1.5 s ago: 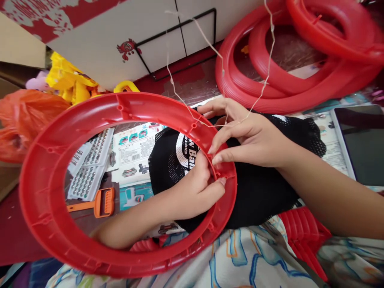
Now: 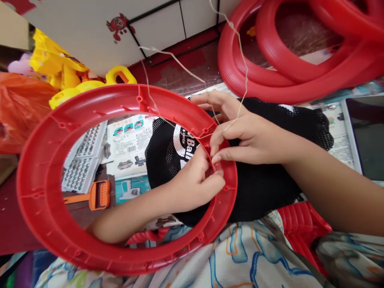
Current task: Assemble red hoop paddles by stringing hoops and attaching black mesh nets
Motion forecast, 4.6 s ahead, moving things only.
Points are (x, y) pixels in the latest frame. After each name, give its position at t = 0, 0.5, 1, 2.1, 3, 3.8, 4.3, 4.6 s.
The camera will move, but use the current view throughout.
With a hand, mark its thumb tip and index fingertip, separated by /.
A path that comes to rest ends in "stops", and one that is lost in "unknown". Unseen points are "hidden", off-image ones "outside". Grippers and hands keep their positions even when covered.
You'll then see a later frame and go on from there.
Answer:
red plastic hoop: (128, 179) (137, 183) (133, 182) (132, 179) (134, 180) (120, 197) (99, 202) (114, 207)
thin pale wire string: (240, 110) (240, 111) (230, 116) (234, 120) (223, 109) (246, 124) (266, 12) (251, 49)
left hand: (220, 170)/(220, 157) (223, 168)/(218, 160) (218, 171)/(218, 159) (221, 164)/(214, 149) (234, 176)/(226, 149) (220, 156)/(212, 145) (209, 159)/(205, 146) (219, 174)/(218, 159)
right hand: (212, 159)/(216, 160) (212, 153)/(214, 159) (209, 166)/(213, 164) (209, 154)/(214, 158) (210, 146)/(210, 147) (240, 82)/(240, 120) unknown

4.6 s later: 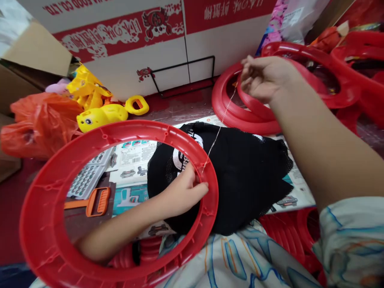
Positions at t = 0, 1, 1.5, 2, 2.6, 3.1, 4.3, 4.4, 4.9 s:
red plastic hoop: (121, 203) (127, 197) (118, 199) (132, 201) (139, 199) (119, 196) (147, 197) (148, 197) (151, 196)
thin pale wire string: (231, 98) (231, 126) (194, 112) (188, 114) (237, 124) (195, 135) (203, 113) (250, 137) (226, 123)
left hand: (207, 183)/(207, 171) (204, 176)/(202, 167) (203, 178)/(203, 159) (205, 187)/(208, 168) (209, 175)/(206, 169) (210, 189)/(209, 180) (213, 181)/(208, 169) (214, 181)/(209, 168) (218, 184)/(211, 166)

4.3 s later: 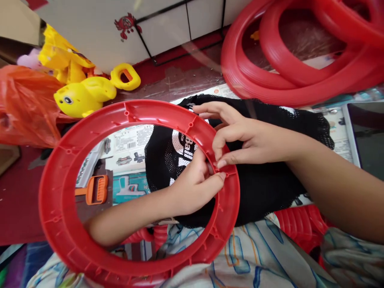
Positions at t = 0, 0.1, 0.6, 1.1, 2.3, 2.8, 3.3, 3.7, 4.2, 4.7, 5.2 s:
red plastic hoop: (140, 194) (141, 193) (145, 191) (140, 185) (142, 148) (109, 169) (127, 189) (131, 191) (131, 191) (126, 192) (126, 192)
thin pale wire string: (213, 72) (292, 105) (250, 86) (256, 80) (278, 69) (254, 40) (205, 85) (191, 103) (188, 107) (190, 110) (192, 107)
left hand: (226, 171)/(219, 156) (227, 171)/(221, 155) (234, 176)/(223, 152) (231, 188)/(240, 161) (217, 151)/(229, 145) (228, 158)/(227, 150) (224, 188)/(223, 181) (225, 196)/(220, 192) (227, 175)/(221, 159) (216, 182)/(215, 161) (219, 194)/(222, 170)
right hand: (217, 166)/(219, 163) (217, 164)/(222, 165) (215, 156)/(221, 155) (219, 152)/(230, 145) (227, 106)/(249, 96) (213, 140)/(218, 139) (209, 163)/(211, 161) (208, 164)/(211, 162) (207, 161)/(210, 161) (205, 163)/(204, 162) (202, 161)/(206, 157)

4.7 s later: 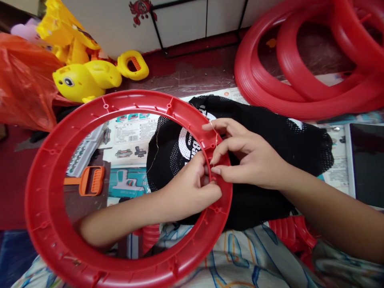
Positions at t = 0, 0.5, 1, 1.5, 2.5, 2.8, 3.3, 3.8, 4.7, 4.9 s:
red plastic hoop: (130, 190) (130, 190) (136, 190) (135, 191) (138, 192) (138, 191) (142, 189) (136, 189) (144, 184) (141, 185)
thin pale wire string: (203, 112) (206, 109) (206, 106) (205, 93) (202, 96) (204, 96) (250, 95) (251, 98) (235, 97) (240, 100)
left hand: (220, 186)/(221, 166) (222, 199)/(226, 175) (238, 192)/(230, 168) (225, 190)/(226, 172) (230, 176)/(225, 161) (224, 176)/(222, 165) (226, 176)/(224, 164) (221, 176)/(220, 169) (226, 175)/(222, 164) (228, 177)/(221, 168)
right hand: (212, 167)/(212, 166) (211, 166)/(214, 162) (209, 164)/(215, 161) (210, 162)/(214, 157) (211, 159)/(215, 160) (213, 166)/(216, 164) (211, 157)/(216, 161) (212, 166)/(215, 166) (209, 153)/(213, 160) (211, 159)/(214, 163)

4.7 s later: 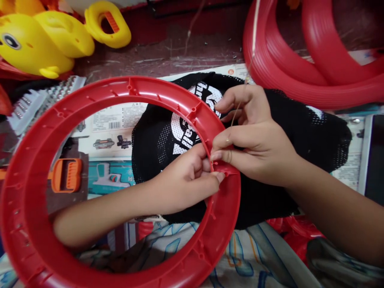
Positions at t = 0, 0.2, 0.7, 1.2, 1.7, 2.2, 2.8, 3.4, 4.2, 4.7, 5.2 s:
red plastic hoop: (121, 188) (118, 189) (121, 185) (123, 181) (121, 172) (132, 174) (109, 181) (107, 181) (91, 198) (95, 194) (108, 189)
thin pale wire string: (250, 68) (256, 73) (255, 81) (270, 79) (313, 109) (272, 85) (299, 150) (313, 129) (242, 88) (206, 68) (223, 106)
left hand: (229, 175)/(223, 161) (231, 178)/(222, 166) (233, 177)/(227, 168) (228, 178)/(226, 168) (227, 181)/(231, 171) (232, 184)/(228, 171) (220, 175)/(225, 167) (221, 196)/(230, 162) (219, 184)/(221, 162) (222, 189)/(223, 159) (219, 197)/(222, 157)
right hand: (208, 147)/(212, 156) (211, 155)/(214, 159) (214, 159)/(218, 163) (217, 157)/(223, 165) (222, 161)/(227, 172) (220, 159)/(219, 170) (224, 165)/(222, 166) (221, 160)/(224, 161) (209, 154)/(205, 150) (212, 151)/(210, 156) (210, 149)/(210, 153)

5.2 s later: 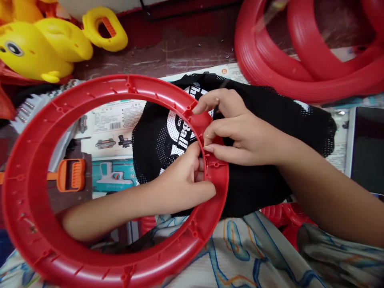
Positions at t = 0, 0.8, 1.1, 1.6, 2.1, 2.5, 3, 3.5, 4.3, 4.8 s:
red plastic hoop: (116, 182) (123, 170) (131, 176) (133, 183) (133, 181) (123, 177) (123, 179) (128, 181) (127, 181) (123, 181)
thin pale wire string: (217, 102) (210, 82) (201, 76) (151, 72) (277, 92) (258, 75) (226, 87) (231, 86) (228, 99) (229, 99)
left hand: (217, 186)/(219, 151) (216, 192)/(219, 167) (221, 205)/(223, 174) (222, 156)/(213, 145) (221, 166)/(219, 144) (220, 160)/(219, 137) (227, 180)/(224, 157) (230, 158)/(219, 142) (233, 195)/(228, 171) (225, 160)/(219, 144)
right hand: (207, 142)/(207, 147) (209, 132)/(207, 139) (209, 133)/(209, 139) (209, 137)/(209, 140) (210, 141)/(212, 147) (208, 139)/(211, 137) (208, 139)/(209, 139) (209, 139)/(210, 141) (210, 142)/(213, 146) (208, 141)/(210, 145)

